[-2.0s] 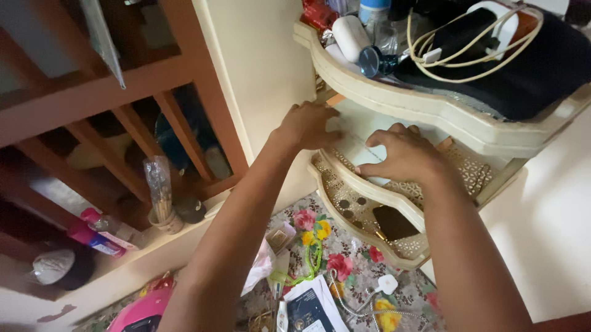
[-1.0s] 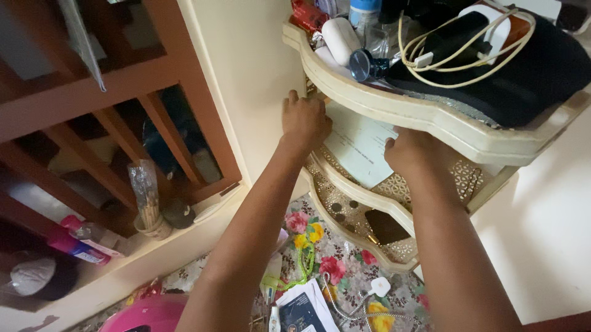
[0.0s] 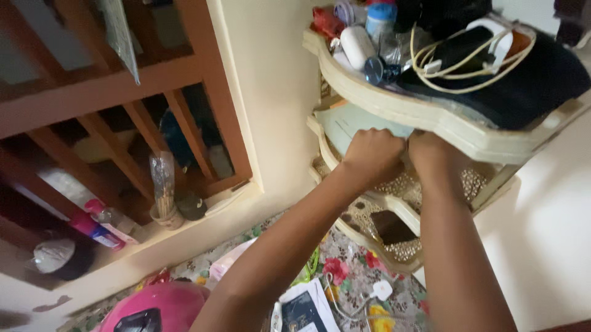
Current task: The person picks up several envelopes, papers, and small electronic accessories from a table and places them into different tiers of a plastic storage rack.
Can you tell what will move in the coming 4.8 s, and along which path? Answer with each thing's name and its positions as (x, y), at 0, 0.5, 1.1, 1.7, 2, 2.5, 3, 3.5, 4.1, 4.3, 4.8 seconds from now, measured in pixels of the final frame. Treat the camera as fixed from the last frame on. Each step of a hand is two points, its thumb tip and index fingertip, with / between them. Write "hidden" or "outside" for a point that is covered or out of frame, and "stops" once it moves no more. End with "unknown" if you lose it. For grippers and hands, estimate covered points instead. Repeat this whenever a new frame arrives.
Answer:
pale green paper sheet: (360, 124) (360, 123) (358, 123) (368, 122) (394, 131) (390, 140) (381, 149) (322, 278) outside outside outside
left hand: (397, 163)/(393, 155) (400, 173)/(405, 143) (397, 162)/(392, 157) (399, 153)/(391, 143) (364, 119)/(338, 96) (347, 125)/(349, 107) (315, 177)/(318, 163) (269, 268)/(275, 256) outside outside outside
right hand: (418, 125)/(428, 115) (413, 120)/(426, 112) (411, 128)/(427, 121) (427, 122)/(430, 121) (457, 107)/(470, 97) (440, 127)/(459, 117) (412, 205)/(417, 203) (370, 291)/(354, 281) outside outside outside

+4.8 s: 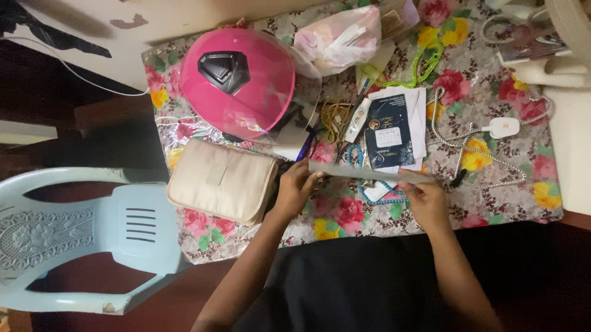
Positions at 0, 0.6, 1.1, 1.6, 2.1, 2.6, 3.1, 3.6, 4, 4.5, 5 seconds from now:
pale green paper sheet: (365, 173) (348, 164) (352, 153) (333, 156) (335, 145) (349, 172) (361, 164) (360, 154) (364, 147) (364, 142) (366, 141)
left hand: (321, 175)/(318, 168) (317, 185)/(309, 166) (307, 194)/(303, 168) (292, 201)/(287, 172) (281, 204)/(280, 163) (311, 218)/(315, 203) (317, 197)/(325, 187) (330, 180)/(333, 176) (334, 167)/(335, 162) (328, 162)/(333, 159) (342, 173)/(348, 160)
right hand: (400, 182)/(401, 175) (385, 188)/(387, 169) (378, 198)/(388, 159) (378, 199)/(386, 168) (378, 209)/(380, 174) (374, 214)/(369, 200) (379, 211)/(374, 197) (379, 199)/(380, 192) (387, 182)/(386, 175) (386, 172)/(392, 163) (386, 176)/(382, 170)

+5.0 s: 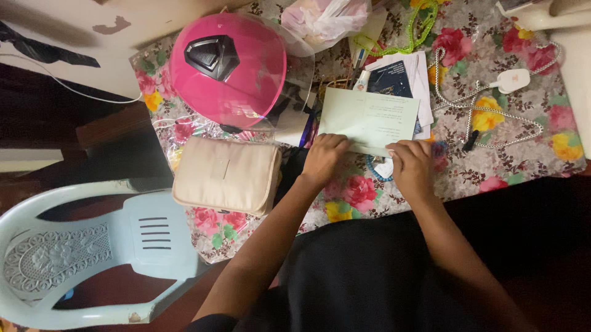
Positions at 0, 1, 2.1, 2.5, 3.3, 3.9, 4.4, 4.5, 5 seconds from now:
pale green paper sheet: (368, 120) (367, 121) (369, 120) (371, 125) (397, 100) (402, 103) (395, 106) stops
left hand: (346, 156)/(350, 143) (354, 155)/(352, 147) (351, 156)/(357, 148) (353, 163)/(356, 154) (382, 135)/(382, 130) (378, 136)/(382, 130) (355, 136)/(361, 133) (353, 136)/(358, 133) (354, 126)/(352, 124)
right hand: (392, 154)/(388, 149) (373, 152)/(372, 149) (377, 161)/(375, 153) (373, 165)/(374, 159) (410, 144)/(406, 134) (421, 146)/(409, 133) (420, 143)/(417, 138) (420, 142)/(418, 137) (422, 143)/(429, 132)

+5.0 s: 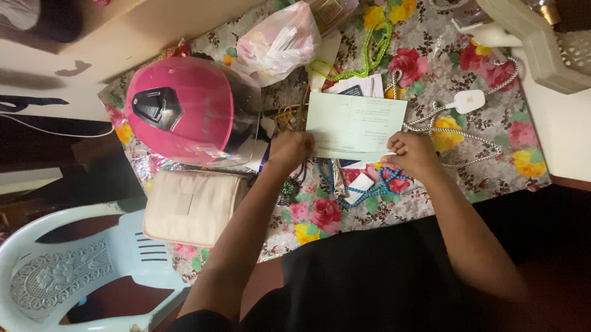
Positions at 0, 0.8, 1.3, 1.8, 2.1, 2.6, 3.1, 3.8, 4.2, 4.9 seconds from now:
pale green paper sheet: (355, 126) (359, 117) (363, 102) (373, 108) (372, 110) (376, 111) (379, 111) (381, 117) stops
left hand: (312, 150)/(311, 147) (327, 150)/(334, 147) (336, 142)/(344, 136) (344, 152)/(358, 139) (353, 154)/(360, 139) (360, 146)/(363, 144) (364, 144)/(361, 140) (361, 165)/(358, 150) (351, 158)/(354, 142) (335, 149)/(340, 135)
right hand: (382, 161)/(389, 149) (389, 151)/(381, 147) (392, 141)/(382, 130) (379, 147)/(376, 139) (382, 153)/(378, 144) (388, 155)/(383, 146) (390, 157)/(382, 147) (375, 169)/(373, 160) (371, 170)/(373, 163) (380, 175)/(373, 159)

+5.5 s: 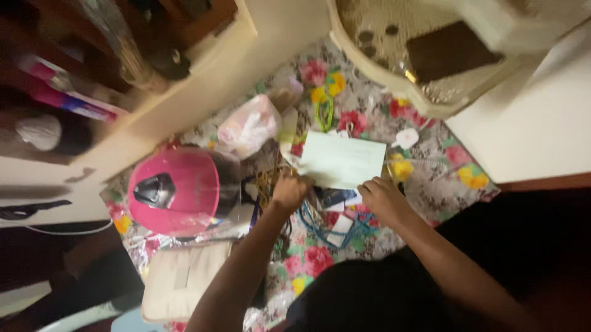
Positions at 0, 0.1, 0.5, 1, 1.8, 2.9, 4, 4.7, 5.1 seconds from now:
pale green paper sheet: (343, 160) (342, 158) (356, 137) (335, 138) (398, 18) outside outside outside outside
bundle of envelopes with dark blue card: (338, 197) (338, 197) (338, 197) (338, 197) (338, 197) (338, 197) (338, 197) (338, 197) (319, 190)
left hand: (306, 188)/(310, 185) (308, 188)/(310, 184) (300, 133)/(307, 127) (267, 137)/(273, 129) (232, 40)/(236, 16) (430, 17)/outside (370, 52)/outside (302, 252)/(291, 231) (309, 265)/(300, 244)
right hand: (370, 201)/(361, 188) (371, 193)/(365, 184) (399, 149)/(395, 141) (390, 136)/(388, 121) (538, 27)/(517, 26) outside outside (336, 204)/(342, 187) (333, 202)/(346, 193)

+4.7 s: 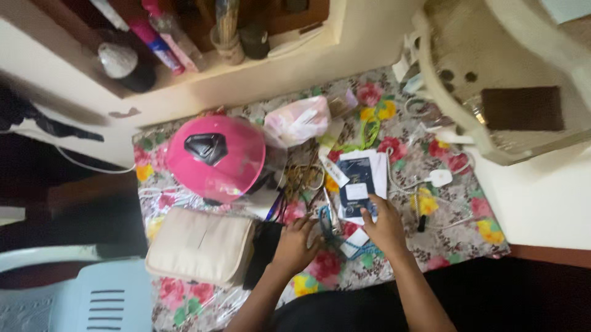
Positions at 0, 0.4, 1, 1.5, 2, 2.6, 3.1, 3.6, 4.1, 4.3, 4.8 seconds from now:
bundle of envelopes with dark blue card: (360, 186) (351, 189) (300, 202) (351, 188) (393, 179) (406, 179) (404, 172) (414, 155) (424, 69) (433, 62) (434, 58)
white printed envelope: hidden hidden (323, 193) (378, 198) (479, 177) outside outside outside outside outside outside
left hand: (321, 240)/(314, 219) (323, 255)/(317, 234) (320, 213)/(326, 206) (355, 187)/(358, 171) (378, 169)/(375, 157) (387, 168)/(380, 156) (385, 166)/(380, 152) (392, 148)/(384, 137) (402, 67)/(395, 60) (407, 58)/(401, 52) (409, 51)/(403, 44)
right hand: (363, 206)/(373, 193) (355, 207)/(368, 203) (315, 252)/(326, 231) (378, 218)/(384, 205) (488, 208)/(493, 192) outside outside outside (561, 6)/outside (554, 23)/(556, 14) (544, 37)/(533, 7)

